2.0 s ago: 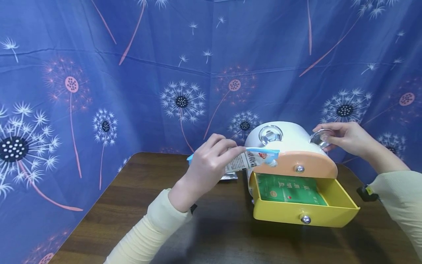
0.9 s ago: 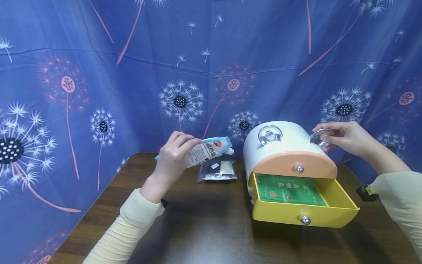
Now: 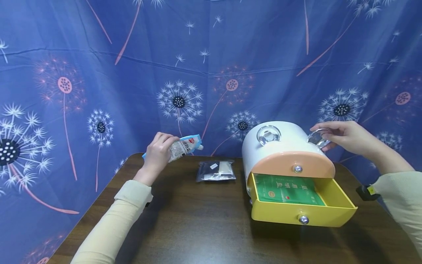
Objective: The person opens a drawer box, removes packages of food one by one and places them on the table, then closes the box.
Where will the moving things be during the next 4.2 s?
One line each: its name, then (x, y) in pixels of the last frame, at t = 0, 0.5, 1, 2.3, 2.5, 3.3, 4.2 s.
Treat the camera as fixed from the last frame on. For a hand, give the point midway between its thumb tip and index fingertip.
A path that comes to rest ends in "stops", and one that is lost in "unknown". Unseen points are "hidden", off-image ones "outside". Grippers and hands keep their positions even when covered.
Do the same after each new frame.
blue and white sauce pouch: (178, 148) (176, 149) (174, 154) (180, 164) (179, 163) (176, 167) (180, 168)
left hand: (175, 141) (174, 143) (172, 148) (183, 167) (183, 168) (180, 173) (183, 170)

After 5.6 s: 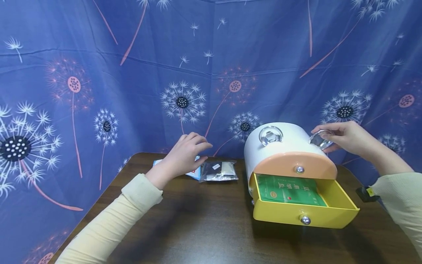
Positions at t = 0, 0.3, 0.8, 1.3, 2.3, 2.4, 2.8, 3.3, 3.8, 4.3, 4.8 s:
left hand: (213, 153) (221, 149) (239, 148) (258, 148) (294, 161) (296, 163) (302, 171) (304, 179) (305, 196) (306, 201) (310, 207)

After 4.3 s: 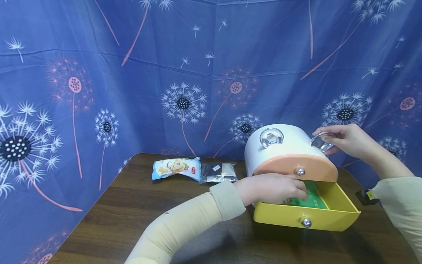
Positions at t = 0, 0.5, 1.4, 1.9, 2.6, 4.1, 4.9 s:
green food packet: (305, 198) (305, 198) (311, 194) (310, 194) (311, 194) (312, 193) (309, 190)
left hand: (306, 203) (310, 210) (313, 216) (313, 212) (307, 213) (309, 200) (306, 194)

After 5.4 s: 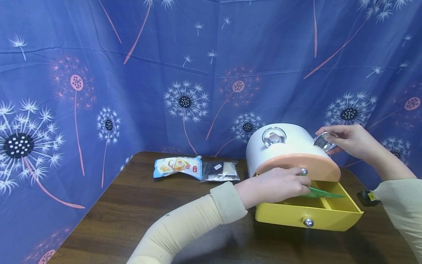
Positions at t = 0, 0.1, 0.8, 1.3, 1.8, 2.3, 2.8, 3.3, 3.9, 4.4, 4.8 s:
green food packet: (315, 193) (317, 194) (316, 195) (316, 196) (318, 193) (322, 192) (328, 186) (326, 182) (317, 174) (305, 168) (288, 162)
left hand: (310, 196) (312, 197) (311, 199) (309, 198) (310, 191) (313, 190) (317, 183) (315, 178) (303, 169) (289, 164) (276, 161)

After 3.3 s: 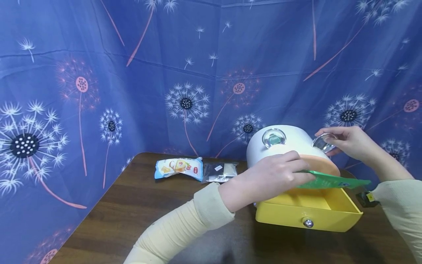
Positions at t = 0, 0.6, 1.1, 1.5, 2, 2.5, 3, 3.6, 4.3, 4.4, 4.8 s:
green food packet: (324, 181) (316, 173) (304, 167) (287, 161) (269, 158) (251, 158) (236, 162) (228, 169) (224, 179) (224, 180) (224, 186)
left hand: (314, 178) (302, 169) (288, 164) (275, 160) (259, 158) (244, 160) (231, 165) (222, 172) (219, 179) (219, 180) (223, 187)

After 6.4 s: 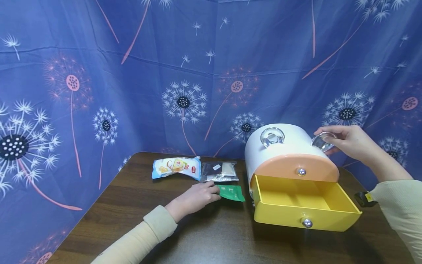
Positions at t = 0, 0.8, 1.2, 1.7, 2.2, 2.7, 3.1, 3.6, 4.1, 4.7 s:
left hand: (221, 199) (221, 210) (218, 211) (224, 213) (238, 208) (247, 202) (258, 200) (274, 204) (294, 217) (312, 226)

